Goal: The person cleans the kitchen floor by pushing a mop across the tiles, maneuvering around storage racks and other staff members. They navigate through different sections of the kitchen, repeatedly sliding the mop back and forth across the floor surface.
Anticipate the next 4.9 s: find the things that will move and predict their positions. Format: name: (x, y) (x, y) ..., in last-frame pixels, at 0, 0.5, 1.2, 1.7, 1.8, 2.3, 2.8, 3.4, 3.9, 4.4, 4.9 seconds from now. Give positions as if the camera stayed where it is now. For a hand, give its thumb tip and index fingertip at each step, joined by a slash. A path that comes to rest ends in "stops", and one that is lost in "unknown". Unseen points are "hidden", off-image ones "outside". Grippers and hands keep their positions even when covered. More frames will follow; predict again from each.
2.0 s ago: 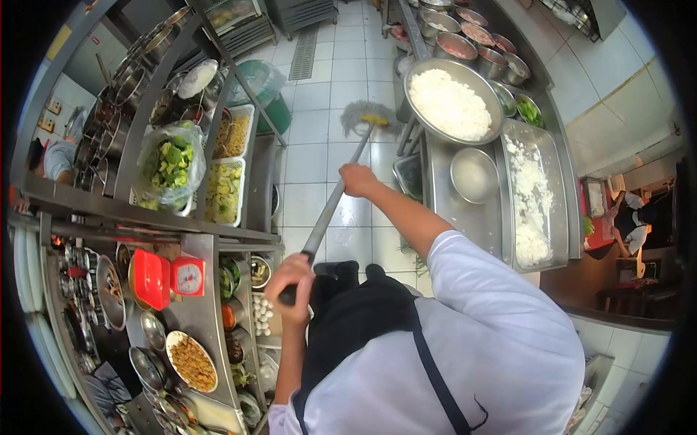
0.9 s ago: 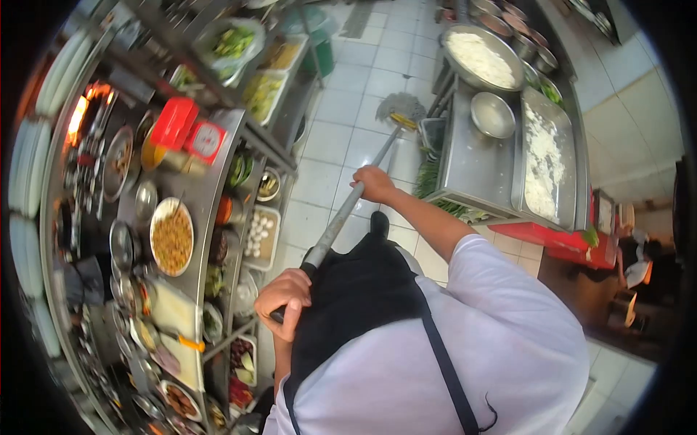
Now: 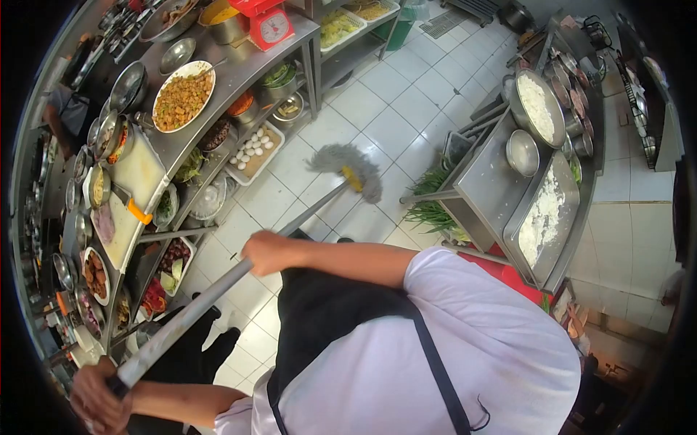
long-handled string mop: (281, 234) (376, 220) (298, 329) (326, 275) (307, 287) (219, 424) (188, 405) (233, 310) (268, 358) (258, 428) (217, 377)
right hand: (257, 268)/(256, 264) (384, 210)/(383, 205) (291, 357)/(292, 351) (360, 232)/(355, 227) (346, 245)/(340, 241) (238, 403)/(237, 403) (207, 381)/(205, 381) (265, 279)/(264, 277) (297, 316)/(296, 313) (275, 401)/(273, 402) (245, 352)/(245, 350)

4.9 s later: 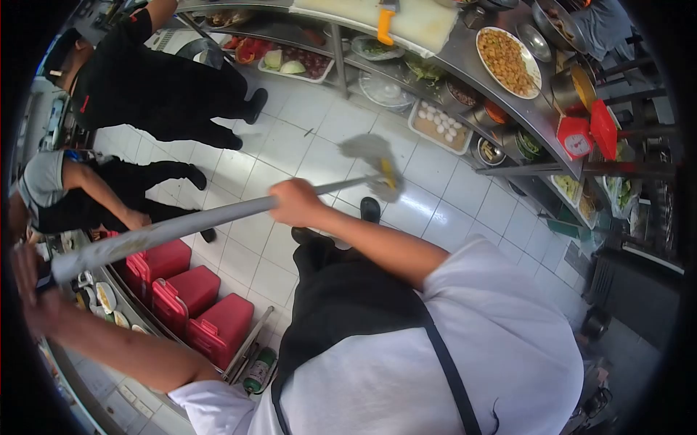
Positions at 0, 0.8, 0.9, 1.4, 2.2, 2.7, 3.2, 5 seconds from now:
long-handled string mop: (259, 204) (299, 236) (235, 240) (128, 203) (164, 173) (155, 199) (148, 222) (170, 243)
right hand: (279, 207)/(281, 206) (359, 226)/(360, 223) (307, 225)/(305, 219) (150, 205)/(155, 203) (208, 180)/(208, 177) unknown

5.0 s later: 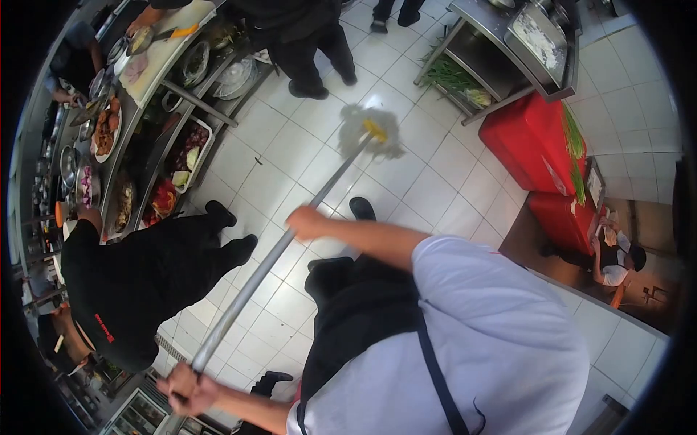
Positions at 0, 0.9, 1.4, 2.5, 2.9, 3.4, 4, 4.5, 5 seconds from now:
long-handled string mop: (285, 239) (279, 299) (277, 330) (470, 298) (506, 235) (520, 281) (543, 249) (543, 268) (549, 244)

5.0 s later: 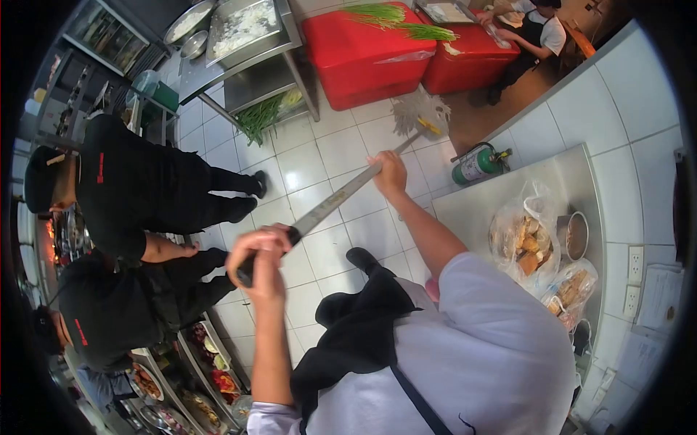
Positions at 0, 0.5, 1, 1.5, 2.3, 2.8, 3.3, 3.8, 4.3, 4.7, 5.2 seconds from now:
long-handled string mop: (362, 178) (300, 295) (313, 274) (277, 413) (267, 339) outside outside outside outside outside outside
left hand: (268, 242)/(272, 237) (175, 370)/(171, 353) (256, 372)/(256, 367) unknown
right hand: (370, 159)/(378, 164) (337, 252)/(345, 254) (344, 235)/(341, 229) (307, 385)/(305, 380) (298, 334)/(295, 325) (254, 425)/(255, 423) outside unknown

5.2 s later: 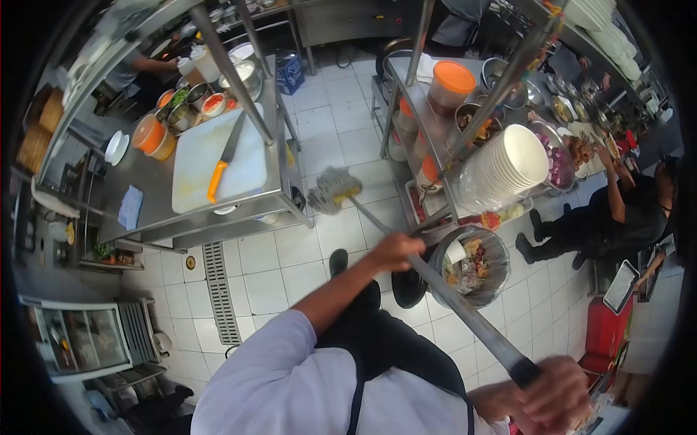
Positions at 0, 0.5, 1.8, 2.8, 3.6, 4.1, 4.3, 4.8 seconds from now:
long-handled string mop: (423, 268) (324, 118) (344, 93) (375, 144) (433, 251) (439, 234) (435, 240) (437, 291)
left hand: (412, 259)/(417, 252) (341, 141)/(337, 132) (351, 127)/(354, 117) (370, 166)/(376, 163) (399, 273)/(405, 270) (403, 245)/(409, 244) (402, 245)/(408, 243) (412, 271)/(412, 267)
right hand: (560, 430)/(554, 416) (340, 149)/(342, 154) (355, 129)/(356, 136) (406, 195)/(403, 204) unknown

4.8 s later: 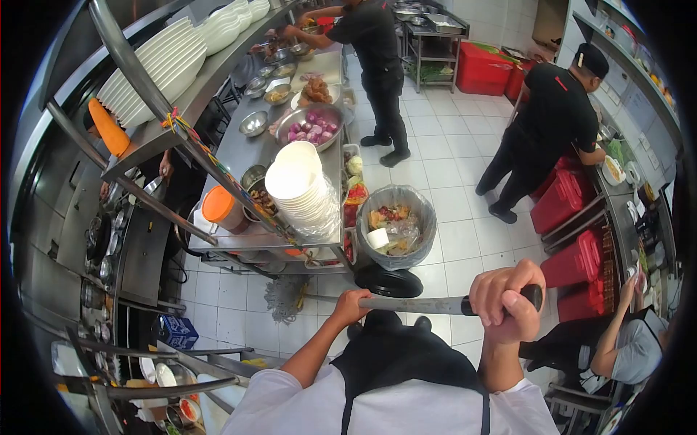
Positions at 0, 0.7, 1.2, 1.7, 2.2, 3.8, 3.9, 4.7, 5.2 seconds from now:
long-handled string mop: (379, 303) (401, 322) (413, 336) (421, 373) (394, 346) hidden hidden outside outside
left hand: (372, 301)/(369, 301) (394, 309)/(390, 312) (419, 328)/(415, 327) (434, 355)/(423, 355) (386, 319)/(381, 319) unknown
right hand: (510, 293)/(515, 297) (552, 318)/(554, 314) (595, 335)/(589, 335) outside (529, 378)/(533, 379) unknown

